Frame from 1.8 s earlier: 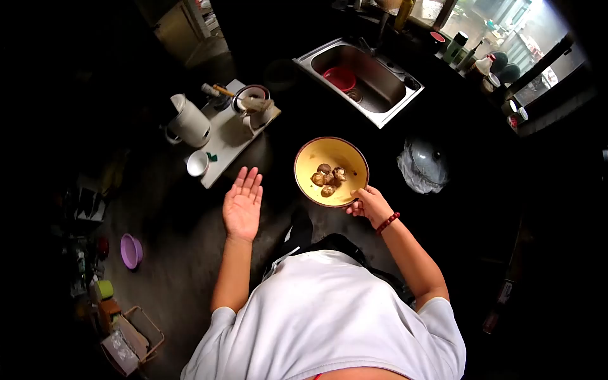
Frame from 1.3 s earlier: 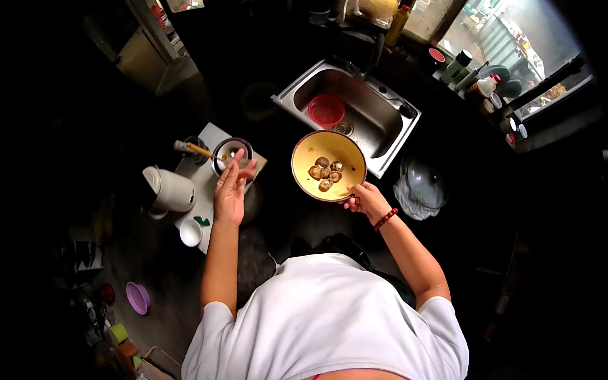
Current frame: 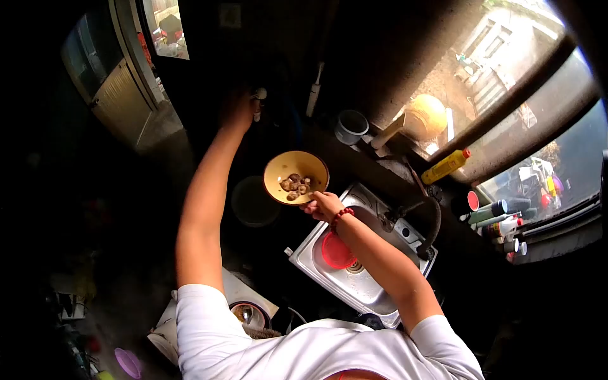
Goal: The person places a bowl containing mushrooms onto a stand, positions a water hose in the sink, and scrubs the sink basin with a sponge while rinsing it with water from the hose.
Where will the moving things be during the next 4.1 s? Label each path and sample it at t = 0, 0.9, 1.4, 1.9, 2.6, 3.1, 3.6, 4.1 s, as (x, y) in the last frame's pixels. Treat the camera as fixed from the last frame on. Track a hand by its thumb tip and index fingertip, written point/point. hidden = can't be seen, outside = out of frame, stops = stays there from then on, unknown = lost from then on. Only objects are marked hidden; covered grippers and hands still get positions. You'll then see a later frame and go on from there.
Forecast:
yellow enamel bowl: (295, 178) (279, 145) (275, 148) (276, 149) (270, 148) (269, 157) (311, 191) (377, 243)
handful of dried mushrooms: (295, 185) hidden hidden hidden (266, 149) (268, 152) (312, 187) (378, 239)
left hand: (256, 94)/(250, 80) (271, 93)/(263, 81) (272, 86)/(263, 85) (272, 89)/(262, 83) (277, 98)/(268, 97) (261, 110)/(263, 99) (264, 79)/(260, 80) (295, 155)/(304, 145)
right hand: (312, 193)/(307, 199) (271, 156)/(265, 165) (271, 162)/(265, 168) (273, 164)/(268, 169) (277, 162)/(273, 167) (282, 169)/(279, 172) (329, 213)/(327, 213) (388, 265)/(384, 263)

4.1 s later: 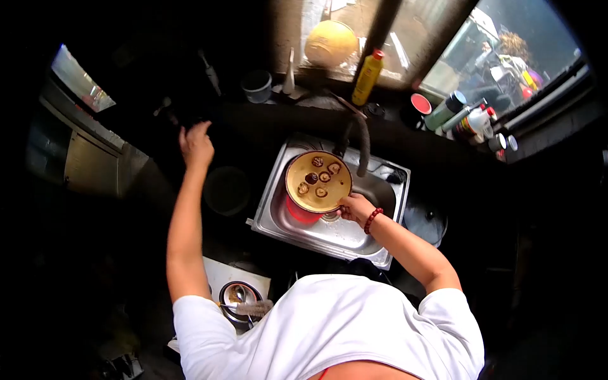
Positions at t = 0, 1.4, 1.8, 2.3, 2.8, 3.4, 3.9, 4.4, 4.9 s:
yellow enamel bowl: (318, 181) (303, 304) (254, 360) (244, 358) (240, 341) stops
handful of dried mushrooms: (318, 177) (303, 305) (254, 363) (244, 360) (242, 343) (241, 338) stops
left hand: (205, 135)/(209, 123) (295, 345)/(287, 334) (263, 375)/(257, 367) (257, 365)/(252, 360) (253, 350)/(246, 345) (250, 346)/(246, 342) (267, 357)/(276, 359) (303, 349)/(307, 349) (344, 362)/(339, 362)
right hand: (338, 200)/(335, 199) (330, 303)/(328, 299) (271, 349)/(272, 344) (256, 353)/(259, 347) (288, 327)/(288, 320) (370, 286)/(370, 286) (368, 307)/(380, 300) (399, 271)/(403, 265) (392, 258)/(389, 257)

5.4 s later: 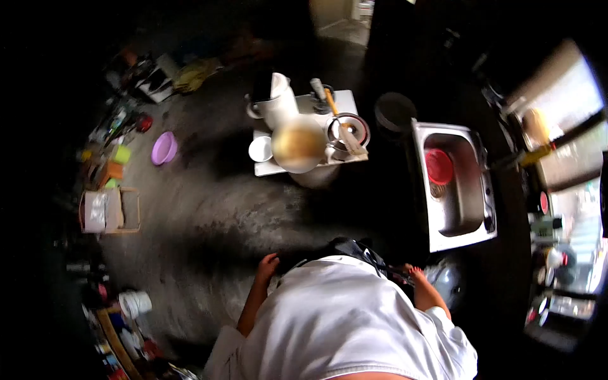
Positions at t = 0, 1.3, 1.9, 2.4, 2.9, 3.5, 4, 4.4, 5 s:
left hand: (279, 258)/(276, 254) (278, 251)/(277, 244) (310, 234)/(311, 227) (314, 232)/(314, 226) (290, 255)/(290, 250) (277, 259)/(275, 255) (292, 241)/(293, 235) (338, 201)/(341, 198) (423, 112)/(419, 97)
right hand: (395, 272)/(402, 270) (394, 270)/(394, 270) (414, 278)/(413, 281) (415, 284)/(413, 286) (407, 274)/(406, 274) (395, 267)/(395, 271) (410, 261)/(412, 269) (426, 274)/(427, 281) (431, 282)/(424, 292)

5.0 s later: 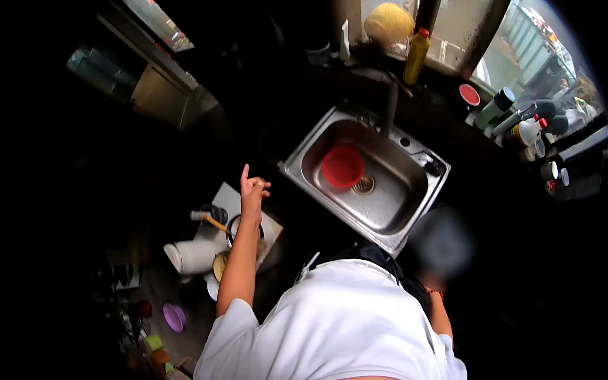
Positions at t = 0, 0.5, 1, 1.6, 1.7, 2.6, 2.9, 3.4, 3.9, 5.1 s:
blue water hose: hidden hidden (271, 78) (345, 112) (359, 140) (394, 207) (403, 220) (429, 245) (417, 247) (477, 230)
left hand: (262, 180)/(249, 166) (261, 59)/(255, 60) (237, 37)/(241, 37) (301, 41)/(308, 35) (330, 77)/(333, 68) (302, 126)/(309, 120) (256, 87)/(267, 88) (258, 63)/(261, 72) (237, 36)/(241, 36) (324, 103)/(325, 96)
right hand: (421, 273)/(424, 280) (417, 268)/(420, 269) (414, 288)/(413, 290) (433, 253)/(432, 250) (432, 240)/(432, 235) (400, 219)/(402, 207) (408, 231)/(412, 220) (425, 251)/(430, 242) (406, 254)/(413, 245) (484, 222)/(481, 212)

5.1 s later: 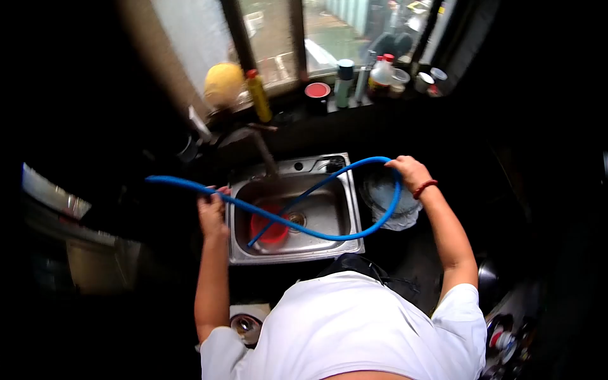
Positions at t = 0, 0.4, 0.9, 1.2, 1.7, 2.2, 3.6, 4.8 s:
blue water hose: (397, 180) (397, 163) (415, 133) (413, 146) (419, 163) (427, 167) (327, 207) (283, 212)
left hand: (217, 191)/(213, 185) (289, 219)/(285, 214) (314, 234)/(315, 236) (290, 231)/(289, 229) (247, 210)/(244, 204) (266, 220)/(278, 232) (127, 242)/(128, 235) (150, 209)/(146, 208)
right hand: (399, 169)/(391, 165) (388, 159)/(380, 151) (399, 137)/(390, 124) (409, 147)/(400, 136) (402, 164)/(393, 150) (414, 168)/(408, 157) (321, 214)/(317, 215) (133, 190)/(128, 188)

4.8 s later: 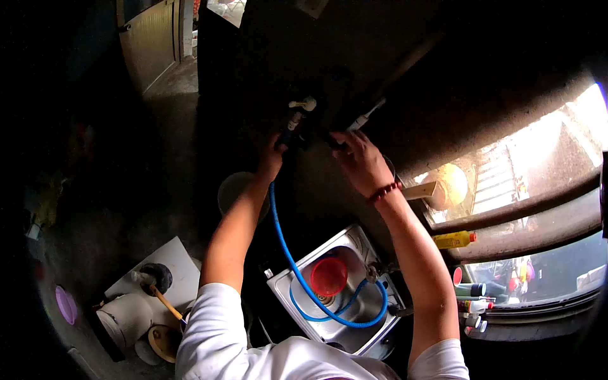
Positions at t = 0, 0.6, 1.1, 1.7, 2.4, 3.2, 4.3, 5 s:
blue water hose: (366, 324) (364, 324) (356, 324) (331, 313) (337, 311) stops
left hand: (284, 145)/(278, 133) (289, 133)/(285, 130) (286, 123)/(281, 118) (307, 107)/(305, 101) (335, 181)/(339, 161) (287, 369)/(286, 364) (203, 313)/(201, 311) (200, 316)/(199, 312)
right hand: (340, 151)/(336, 133) (309, 115)/(304, 100) (310, 132)/(303, 112) (348, 318)/(343, 310) (373, 356)/(373, 350) (355, 364)/(354, 359) outside outside

